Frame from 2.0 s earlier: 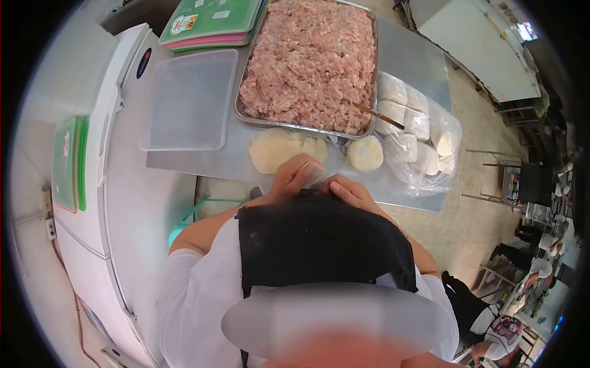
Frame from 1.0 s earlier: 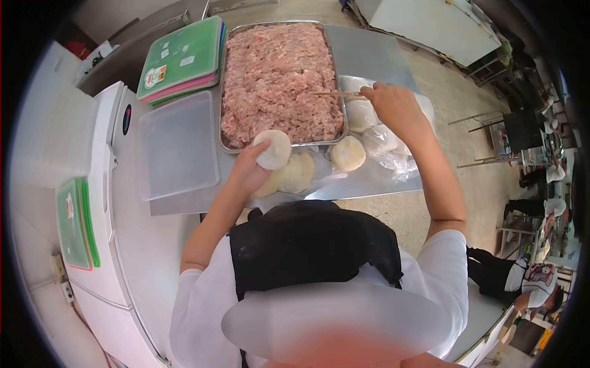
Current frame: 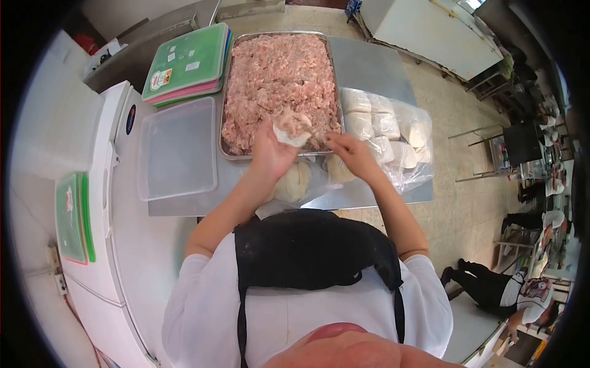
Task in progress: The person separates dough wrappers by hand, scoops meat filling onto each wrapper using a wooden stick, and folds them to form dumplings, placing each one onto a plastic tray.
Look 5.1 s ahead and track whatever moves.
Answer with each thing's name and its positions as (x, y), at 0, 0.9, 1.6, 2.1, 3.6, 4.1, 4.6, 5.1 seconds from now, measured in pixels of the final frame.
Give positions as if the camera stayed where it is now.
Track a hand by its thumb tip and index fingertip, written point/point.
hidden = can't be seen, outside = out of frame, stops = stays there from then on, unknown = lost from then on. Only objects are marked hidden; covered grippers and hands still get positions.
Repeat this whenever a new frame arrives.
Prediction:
flat wooden stick: (318, 137) (386, 163) (366, 162) (336, 132) (321, 130) (318, 112) (292, 128) (278, 116)
round dough dumpling wrapper: (291, 130) (345, 138) (320, 130) (298, 123) (282, 131) (268, 124) (253, 114) (255, 115)
left hand: (269, 116)/(289, 111) (340, 100)/(358, 122) (329, 144)/(343, 125) (307, 131)/(300, 114) (298, 142)/(286, 124) (282, 136)/(263, 95) (267, 120)/(245, 71) (269, 125)/(263, 109)
right hand: (330, 144)/(328, 138) (386, 190)/(388, 182) (379, 188)/(374, 177) (359, 146)/(358, 135) (351, 137)/(345, 127) (332, 123)/(329, 116) (315, 136)/(310, 152) (314, 125)/(317, 115)

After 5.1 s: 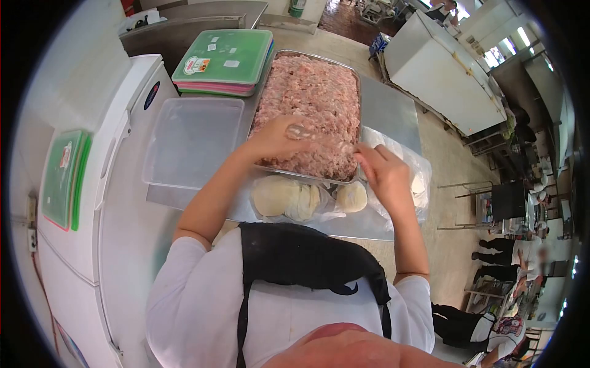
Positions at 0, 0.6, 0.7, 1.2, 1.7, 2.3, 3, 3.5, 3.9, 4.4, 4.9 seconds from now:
flat wooden stick: (327, 142) (350, 140) (357, 145) (353, 141) (346, 140) (327, 158) (296, 157) (316, 147) (324, 149) (325, 140) (329, 148)
round dough dumpling wrapper: (296, 132) (257, 122) (234, 119) (235, 108) (238, 116) stops
round dough dumpling wrapper: hidden hidden hidden hidden hidden hidden (272, 180) (273, 154) (284, 125) (293, 120) (310, 137)
left hand: (309, 146)/(305, 129) (269, 133)/(263, 119) (244, 128)/(239, 115) (238, 111)/(226, 92) (237, 124)/(228, 103) (268, 171)/(269, 165) (265, 176)/(269, 173) (260, 145)/(268, 140) (259, 110)/(284, 106) (270, 99)/(294, 108) (318, 155)/(330, 134)
right hand: (355, 158)/(358, 150) (360, 150)/(359, 143) (365, 157)/(361, 155) (361, 159)/(355, 155) (352, 163)/(350, 155) (334, 160)/(340, 159) (298, 160)/(307, 163) (320, 150)/(317, 156) (339, 160)/(340, 156) (339, 160)/(340, 152) (353, 170)/(350, 162)

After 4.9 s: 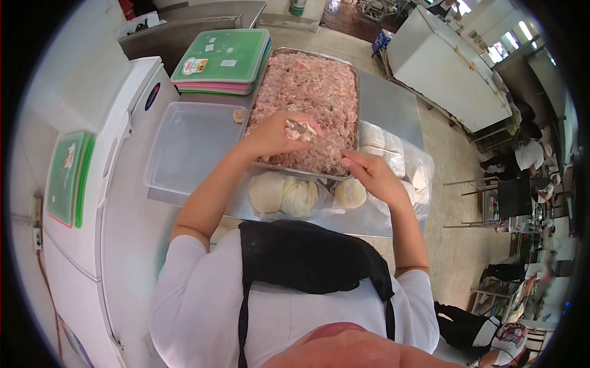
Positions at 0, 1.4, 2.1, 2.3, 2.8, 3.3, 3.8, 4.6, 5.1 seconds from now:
flat wooden stick: (321, 142) (326, 142) (313, 129) (339, 135) (343, 150) (325, 148) (327, 164) (312, 170) (317, 171)
round dough dumpling wrapper: (299, 131) (297, 138) (281, 120) (242, 116) (225, 113) stops
left hand: (308, 148)/(320, 128) (308, 153)/(304, 129) (291, 137)/(288, 115) (249, 130)/(246, 113) (229, 120)/(220, 98) (231, 122)/(224, 97) (272, 183)/(272, 174) (282, 199)/(281, 195) (275, 172)/(280, 168)
right hand: (345, 164)/(343, 155) (355, 153)/(353, 143) (341, 144)/(340, 134) (356, 148)/(354, 142) (355, 164)/(350, 160) (340, 167)/(341, 159) (334, 164)/(343, 167) (322, 169)/(328, 172) (336, 172)/(342, 173)

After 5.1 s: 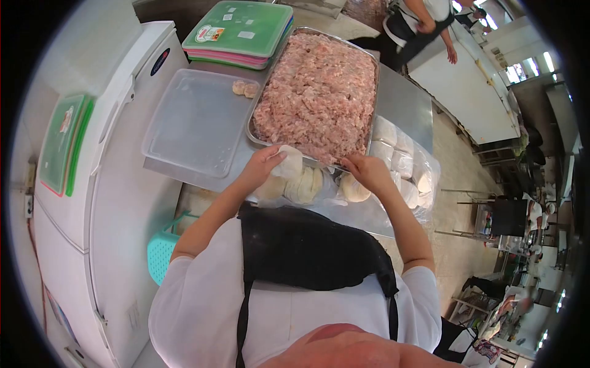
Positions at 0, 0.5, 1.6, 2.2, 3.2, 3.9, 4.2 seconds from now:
flat wooden stick: (326, 159) (335, 113) (357, 149) (354, 132) (352, 135) (362, 138) (351, 135)
round dough dumpling wrapper: (289, 162) (319, 107) (296, 121) (311, 111) (318, 123) (328, 125) (317, 121)
left hand: (283, 155)/(289, 151) (297, 87)/(323, 84) (285, 106)/(296, 103) (300, 86)/(319, 91) (334, 137)/(326, 121) (345, 142)/(332, 117) (336, 139)/(330, 112)
right hand: (346, 163)/(351, 165) (346, 128)/(337, 134) (372, 164)/(373, 157) (377, 145)/(375, 139) (373, 150)/(370, 140) (390, 152)/(390, 141) (377, 154)/(375, 142)

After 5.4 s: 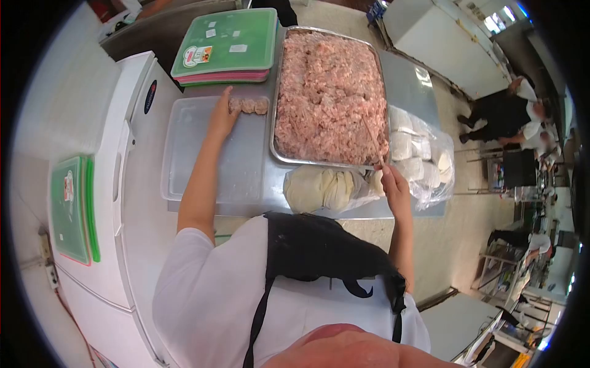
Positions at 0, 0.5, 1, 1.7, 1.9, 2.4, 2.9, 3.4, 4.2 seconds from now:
flat wooden stick: (373, 142) (378, 159) (374, 160) (368, 159) (369, 158) (357, 161) (306, 176) (288, 190) (350, 192)
round dough dumpling wrapper: hidden hidden hidden (350, 188) (343, 184) (319, 176) (287, 188) (247, 182) (346, 200)
left hand: (239, 111)/(231, 88) (310, 169)/(317, 158) (349, 190)/(350, 185) (331, 176)/(333, 169) (331, 176)/(332, 170) (307, 159)/(313, 155) (252, 166)/(285, 154) (214, 158)/(248, 148) (346, 202)/(352, 187)
right hand: (385, 169)/(376, 170) (392, 162)/(398, 161) (381, 161)/(387, 163) (377, 162)/(381, 162) (381, 159)/(379, 161) (371, 170)/(362, 179) (320, 193)/(311, 188) (320, 208)/(323, 195) (375, 215)/(371, 204)

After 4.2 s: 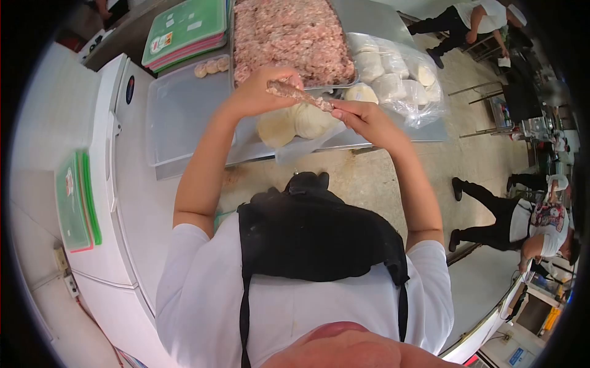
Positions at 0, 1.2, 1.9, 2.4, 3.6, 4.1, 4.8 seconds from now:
flat wooden stick: (302, 97) (346, 60) (323, 64) (305, 65) (338, 81) (318, 74) (281, 80)
round dough dumpling wrapper: (280, 87) (305, 64) (195, 90) (191, 73) stops
round dough dumpling wrapper: hidden hidden hidden hidden hidden (313, 107) (266, 114)
left hand: (296, 103)/(299, 89) (328, 72)/(306, 52) (203, 93)/(194, 85) (194, 75)/(177, 60) (329, 105)/(324, 106) (304, 98)/(308, 97) (254, 108)/(261, 102)
right hand: (336, 113)/(334, 108) (379, 66)/(371, 59) (331, 69)/(329, 68) (312, 72)/(312, 74) (354, 76)/(360, 79) (327, 72)/(339, 71) (293, 77)/(301, 81)

